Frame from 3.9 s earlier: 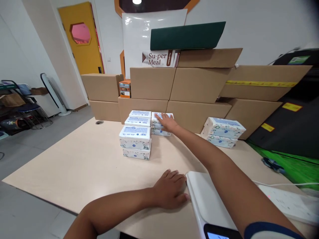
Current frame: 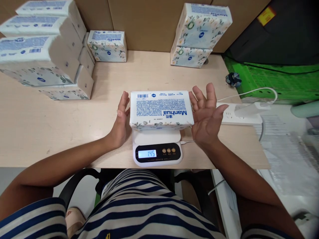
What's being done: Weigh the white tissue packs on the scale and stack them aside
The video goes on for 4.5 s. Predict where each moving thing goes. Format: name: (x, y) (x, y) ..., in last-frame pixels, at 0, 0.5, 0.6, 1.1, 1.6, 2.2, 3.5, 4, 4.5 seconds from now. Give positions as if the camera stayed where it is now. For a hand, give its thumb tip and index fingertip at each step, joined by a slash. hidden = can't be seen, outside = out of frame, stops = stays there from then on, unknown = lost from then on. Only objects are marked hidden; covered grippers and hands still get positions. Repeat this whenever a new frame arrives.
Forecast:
white Manhua tissue pack: (161, 111) (161, 111) (161, 111) (189, 60) (181, 62) (176, 64) (187, 67) stops
white Manhua tissue pack: (107, 46) (107, 46) (107, 46) (107, 46) (107, 46) (107, 46) (104, 52) (113, 54) (111, 52)
right hand: (226, 108)/(208, 78) (223, 105)/(224, 81) (204, 121)/(207, 90) (188, 81)/(221, 43) (180, 69)/(182, 53) (179, 69)/(177, 54) (106, 45)/(112, 47) (114, 46)/(118, 48) unknown

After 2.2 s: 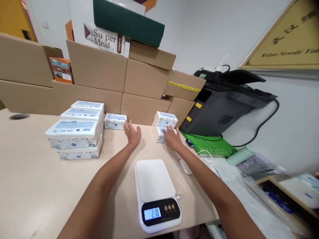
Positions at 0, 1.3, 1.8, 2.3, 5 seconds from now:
white Manhua tissue pack: (163, 135) (169, 137) stops
white Manhua tissue pack: (115, 121) (118, 124) (123, 126) (122, 124) (159, 185)
left hand: (138, 127)/(133, 120) (118, 125)/(107, 121) (112, 124)/(114, 122) (114, 119)/(108, 119) unknown
right hand: (166, 138)/(162, 130) (120, 121)/(122, 121) (125, 122)/(127, 123) unknown

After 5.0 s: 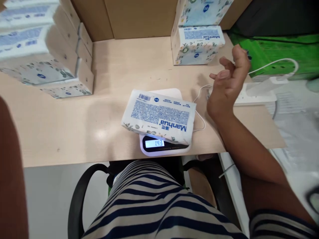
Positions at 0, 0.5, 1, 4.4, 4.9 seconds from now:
white Manhua tissue pack: (159, 117) (155, 117) (171, 109) (178, 71) outside
right hand: (219, 76)/(232, 46) (186, 139)/(183, 111) (181, 136)/(196, 83) (310, 36)/(212, 36) unknown

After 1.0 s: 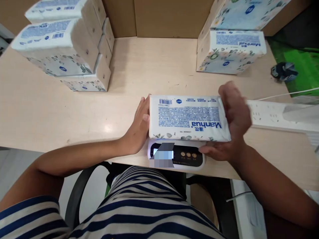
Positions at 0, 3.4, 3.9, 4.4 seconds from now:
white Manhua tissue pack: (188, 119) (203, 84) outside outside
left hand: (152, 117)/(158, 94) (166, 49)/(161, 32) outside outside

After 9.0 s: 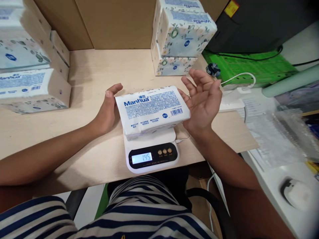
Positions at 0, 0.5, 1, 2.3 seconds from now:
white Manhua tissue pack: (152, 112) (152, 112) (142, 113) (143, 112)
left hand: (108, 81)/(122, 87) (104, 84)/(120, 85) (112, 93)/(133, 102) unknown
right hand: (218, 82)/(188, 65) (212, 75)/(180, 70) (191, 77)/(159, 78) (201, 87)/(171, 82)

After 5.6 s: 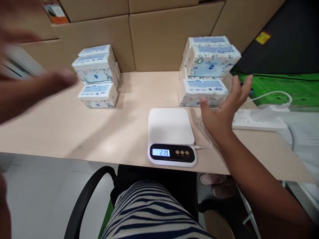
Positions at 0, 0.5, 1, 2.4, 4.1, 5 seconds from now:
white Manhua tissue pack: (98, 95) (98, 95) (85, 90) (174, 114) (176, 113) (207, 66)
right hand: (198, 99)/(227, 76) (176, 105)/(191, 80) unknown

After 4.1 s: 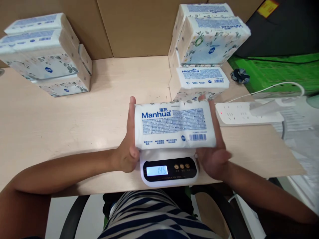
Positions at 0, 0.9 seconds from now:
white Manhua tissue pack: (174, 125) (210, 65)
left hand: (134, 139)/(130, 97) (177, 96)/outside

